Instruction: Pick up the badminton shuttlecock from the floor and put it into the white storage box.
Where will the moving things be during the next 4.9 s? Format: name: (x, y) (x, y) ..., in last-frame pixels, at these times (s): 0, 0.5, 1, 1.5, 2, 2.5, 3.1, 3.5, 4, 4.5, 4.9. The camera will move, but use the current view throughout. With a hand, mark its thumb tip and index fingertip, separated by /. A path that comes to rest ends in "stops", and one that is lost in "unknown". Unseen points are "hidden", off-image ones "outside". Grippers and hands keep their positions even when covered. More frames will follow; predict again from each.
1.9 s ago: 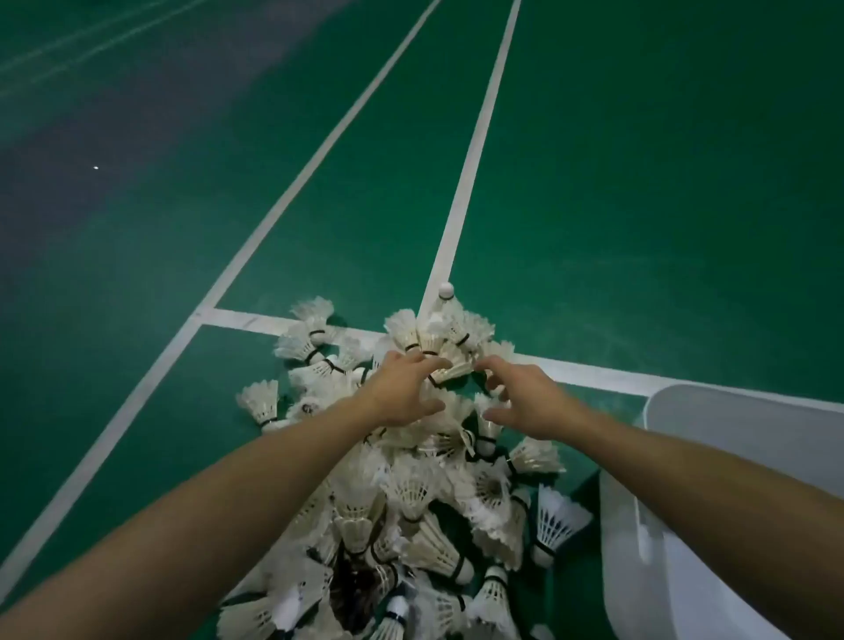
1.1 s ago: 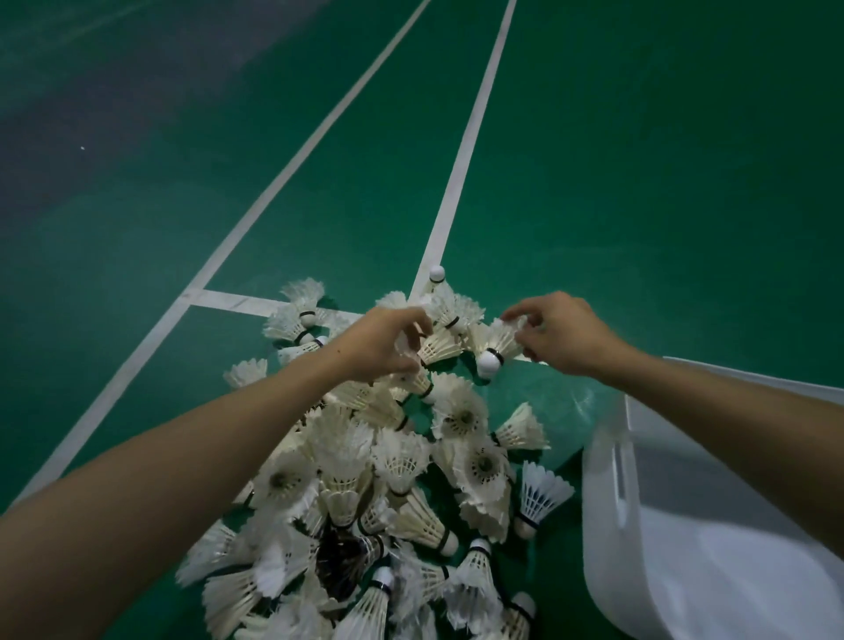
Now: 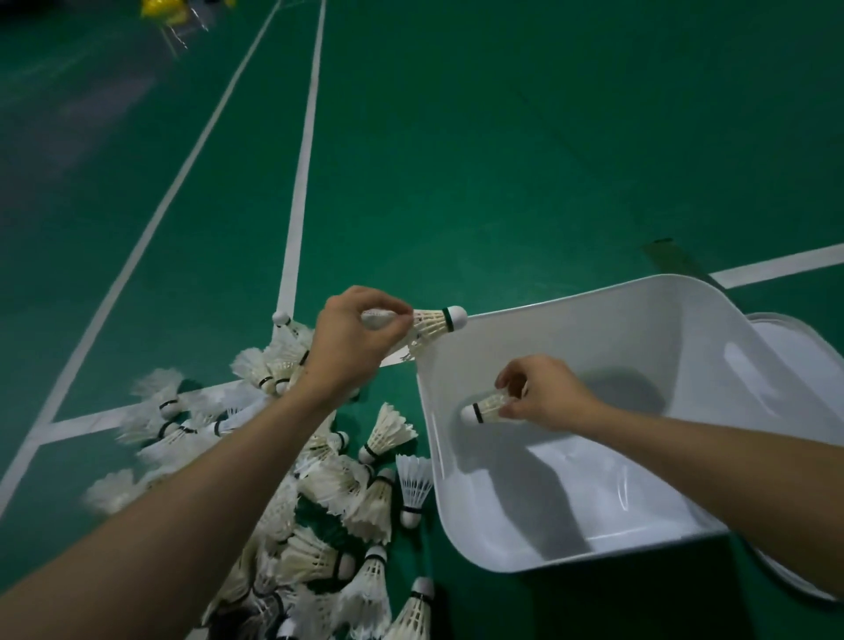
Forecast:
white feather shuttlecock with black band: (430, 325) (455, 311) (453, 309) (519, 292) (588, 303) (539, 400) (505, 408) stops
white plastic shuttlecock with blue band: (380, 319) (412, 306) (407, 309) (471, 301) (504, 317) (500, 316) (504, 317) (515, 321) (562, 371) (595, 390) (570, 403)
left hand: (411, 318)/(411, 310) (443, 325)/(436, 298) (451, 323)/(439, 296) (513, 316)/(497, 287) (501, 331)/(496, 294) (499, 336)/(492, 291) (504, 336)/(491, 292) (513, 341)/(503, 294) (564, 398)/(559, 336) (536, 404)/(537, 361) (488, 425)/(505, 391)
right hand: (498, 410)/(495, 385) (495, 409)/(481, 394) (523, 417)/(520, 380) (519, 302)/(523, 293) (576, 305)/(593, 287) (536, 420)/(543, 378) (520, 414)/(517, 398) (531, 407)/(532, 376) (559, 401)/(541, 333) (583, 400)/(580, 362) (558, 393)/(576, 367)

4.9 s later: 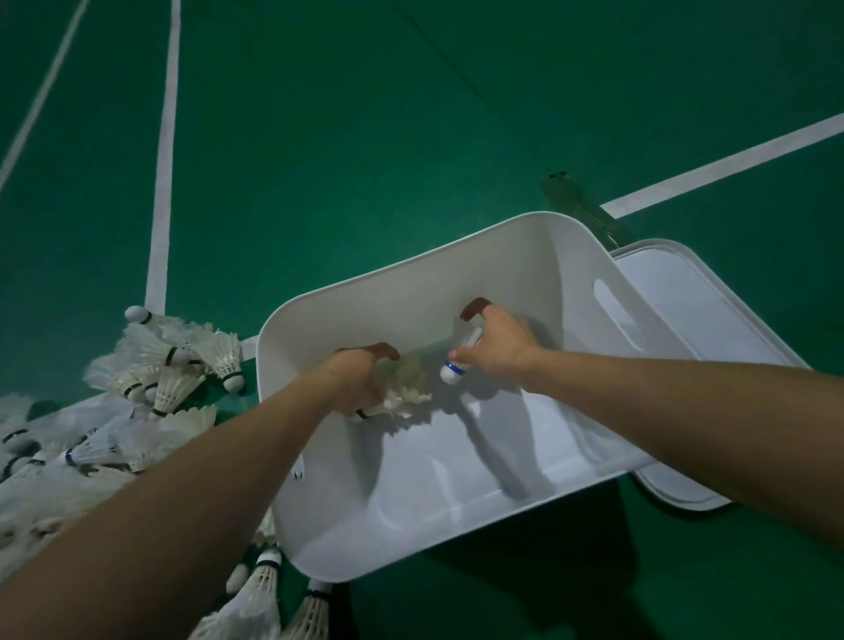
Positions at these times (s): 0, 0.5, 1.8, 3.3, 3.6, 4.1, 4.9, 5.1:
white plastic shuttlecock with blue band: (460, 360) (442, 356) (420, 360) (415, 371) stops
white feather shuttlecock with black band: (274, 425) (274, 425) (274, 425) (274, 425) (274, 425) (274, 425) (280, 428) (256, 393)
white feather shuttlecock with black band: hidden hidden hidden hidden hidden (138, 459) (169, 451) (128, 439)
left hand: (378, 398)/(398, 357) (396, 378)/(420, 349) (380, 380)/(391, 350) (366, 368)/(364, 333) (287, 329)/(290, 302) (120, 457)/(118, 420) (165, 433)/(173, 397) (128, 424)/(141, 409)
right hand: (448, 352)/(467, 321) (442, 352)/(463, 329) (428, 367)/(421, 343) (411, 372)/(423, 336) (321, 345)/(323, 299) (146, 441)/(151, 399) (264, 429)/(240, 409) (234, 392)/(219, 382)

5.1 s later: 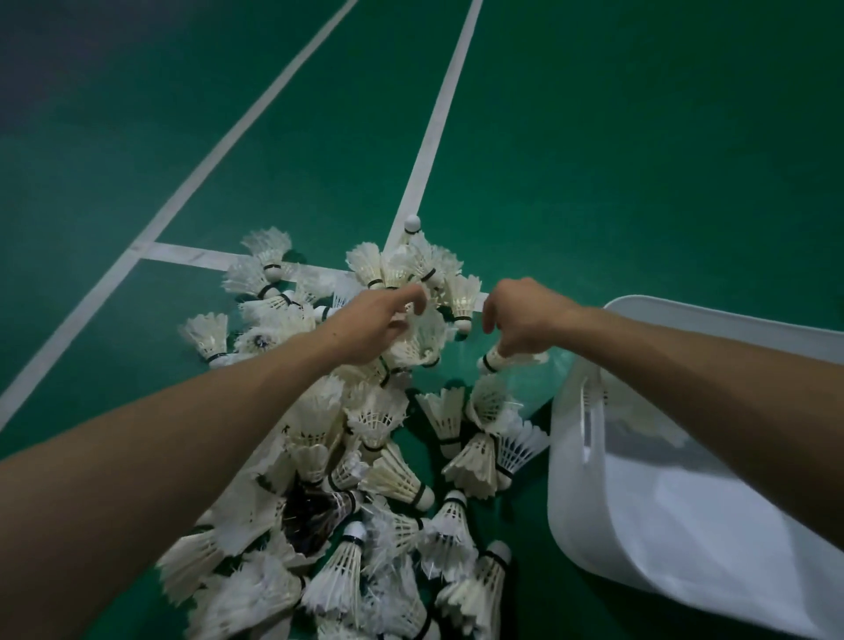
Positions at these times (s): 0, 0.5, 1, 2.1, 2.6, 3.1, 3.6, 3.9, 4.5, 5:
white feather shuttlecock with black band: (510, 356) (664, 258) outside (720, 430) (736, 418) (771, 427) (824, 440) outside stops
white feather shuttlecock with black band: (419, 338) (568, 252) (812, 398) (684, 431) (712, 447) (794, 457) (838, 463) outside (768, 428) (751, 428)
white feather shuttlecock with black band: (386, 359) (500, 290) (692, 401) (594, 423) (611, 437) (654, 450) (669, 454) (617, 450) (601, 448) (598, 442)
left hand: (412, 322)/(423, 315) (520, 256)/(531, 230) (735, 375)/(759, 355) (626, 411)/(643, 405) (640, 422)/(667, 421) (677, 418)/(720, 419) (705, 421)/(733, 412) (645, 430)/(675, 404) (630, 433)/(676, 397) (630, 425)/(668, 399)
right hand: (501, 346)/(483, 328) (653, 277)/(654, 227) outside (694, 453)/(697, 403) (691, 442)/(704, 405) (716, 480)/(714, 383) (733, 477)/(730, 398) (792, 448)/(813, 400) (702, 419)/(703, 430) (697, 437)/(691, 424)

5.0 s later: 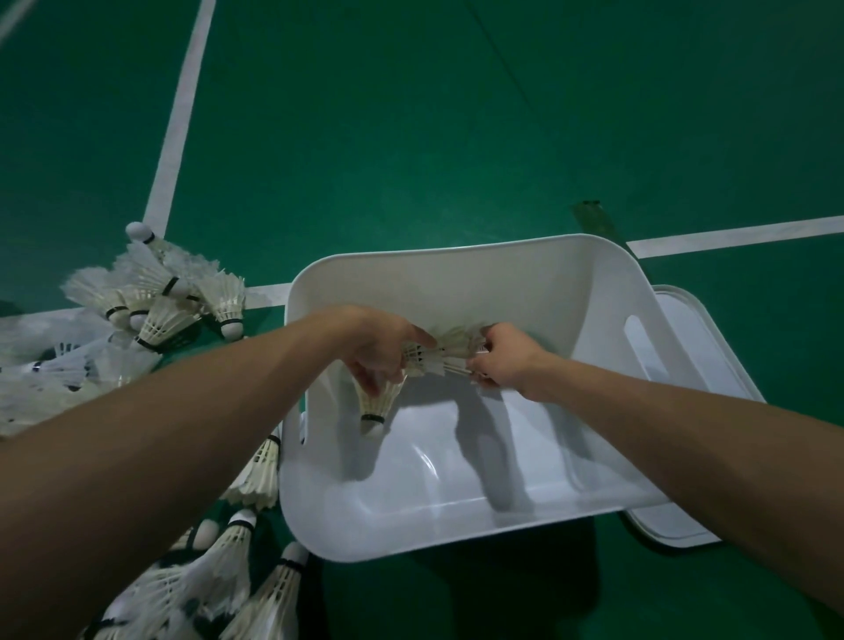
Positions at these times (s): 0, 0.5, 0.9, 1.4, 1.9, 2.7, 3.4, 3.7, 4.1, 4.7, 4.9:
white feather shuttlecock with black band: (377, 402) (380, 400) (453, 380) (533, 371) (516, 344) (492, 351) (490, 349) (491, 343) (489, 343) (498, 355) (499, 370)
left hand: (396, 377)/(435, 338) (380, 383)/(431, 347) (446, 373)/(481, 338) (427, 388)/(497, 326) (417, 368)/(478, 328) (408, 361)/(407, 335) (427, 380)/(420, 336) (441, 366)/(416, 342) (435, 355)/(413, 340) (440, 350)/(411, 331) (442, 343)/(410, 314)
right hand: (469, 363)/(463, 353) (488, 348)/(507, 324) (477, 396)/(467, 334) (530, 382)/(518, 345) (493, 350)/(523, 321) (483, 357)/(490, 342) (480, 357)/(487, 343) (481, 352)/(491, 340) (475, 348)/(492, 335) (492, 342)/(526, 352) (493, 330)/(516, 325)

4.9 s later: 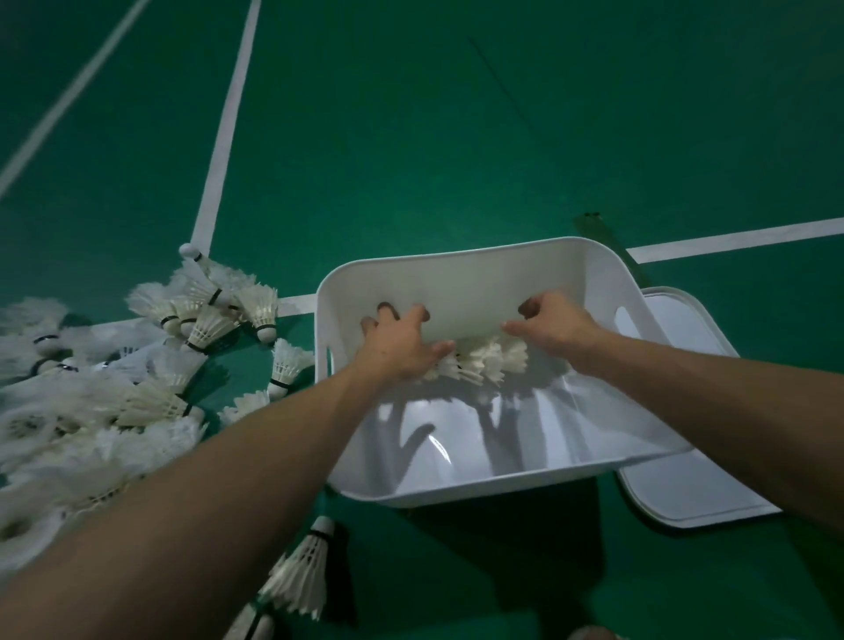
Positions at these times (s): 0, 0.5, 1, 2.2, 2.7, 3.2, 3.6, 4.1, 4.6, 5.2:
white feather shuttlecock with black band: (286, 367) (286, 367) (286, 367) (253, 318) (226, 296) (344, 223) (481, 276) (552, 305) (557, 320) (554, 329)
white feather shuttlecock with black band: (245, 410) (245, 410) (245, 410) (219, 373) (201, 349) (235, 242) (404, 320) (475, 403) (487, 428) (479, 409)
white feather shuttlecock with black band: hidden hidden hidden (178, 383) (163, 375) (204, 286) (359, 329) (422, 395) (445, 409) (438, 395)
left hand: (452, 338)/(424, 315) (269, 299)/(251, 272) (181, 391)/(172, 367) (191, 364)/(204, 333) (171, 336)/(186, 310) (194, 243)/(204, 195) (381, 287)/(408, 239) (461, 371)/(509, 320) (488, 392)/(540, 346) (475, 372)/(525, 343)
right hand: (498, 326)/(520, 323) (305, 267)/(315, 235) (228, 376)/(239, 333) (270, 302)/(240, 287) (239, 277)/(218, 270) (357, 234)/(352, 191) (496, 286)/(491, 253) (572, 308)/(551, 286) (581, 319)/(560, 293) (584, 327)/(562, 297)

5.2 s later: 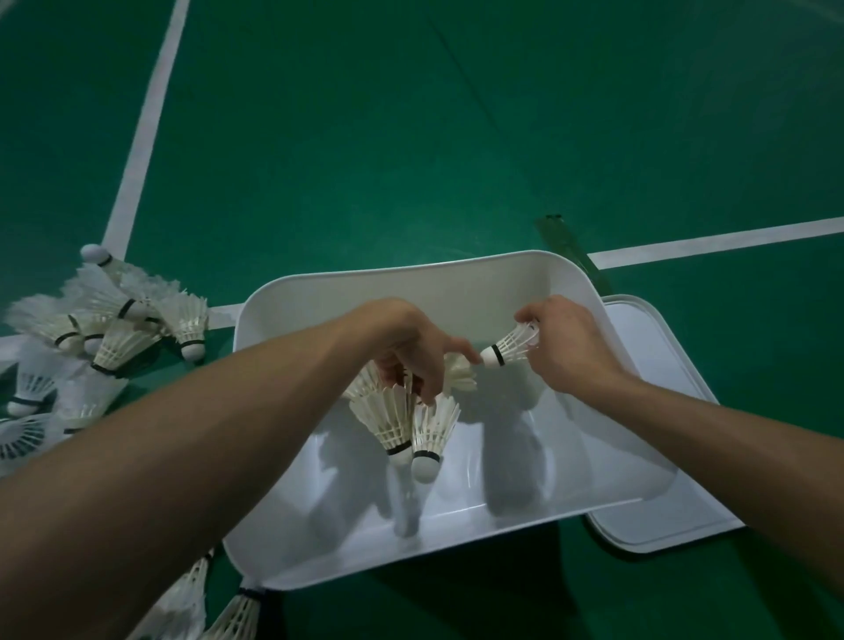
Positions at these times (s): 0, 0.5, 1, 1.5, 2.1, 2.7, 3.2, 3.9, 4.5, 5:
white feather shuttlecock with black band: (512, 346) (490, 354) (469, 363) (476, 372) hidden hidden hidden hidden hidden hidden
white feather shuttlecock with black band: (431, 435) (426, 430) (393, 447) (401, 432) (455, 414) (500, 417) (510, 390) (513, 353) (513, 338) (512, 339)
white feather shuttlecock with black band: (386, 421) (382, 418) (351, 439) (356, 428) (412, 427) (433, 426) (424, 431) (395, 413) (384, 411) (385, 408)
left hand: (427, 396)/(481, 360) (418, 392)/(478, 346) (386, 406)/(444, 366) (390, 400)/(438, 344) (434, 386)/(457, 323) (443, 408)/(479, 327) (448, 421)/(503, 344) (416, 400)/(473, 348) (404, 398)/(465, 347) (409, 394)/(467, 346)
right hand: (543, 343)/(521, 310) (506, 357)/(491, 331) (479, 369)/(467, 338) (485, 353)/(490, 318) (444, 410)/(443, 338) (492, 410)/(482, 365) (502, 388)/(499, 334) (518, 351)/(521, 329) (512, 340)/(518, 310) (517, 341)/(505, 312)

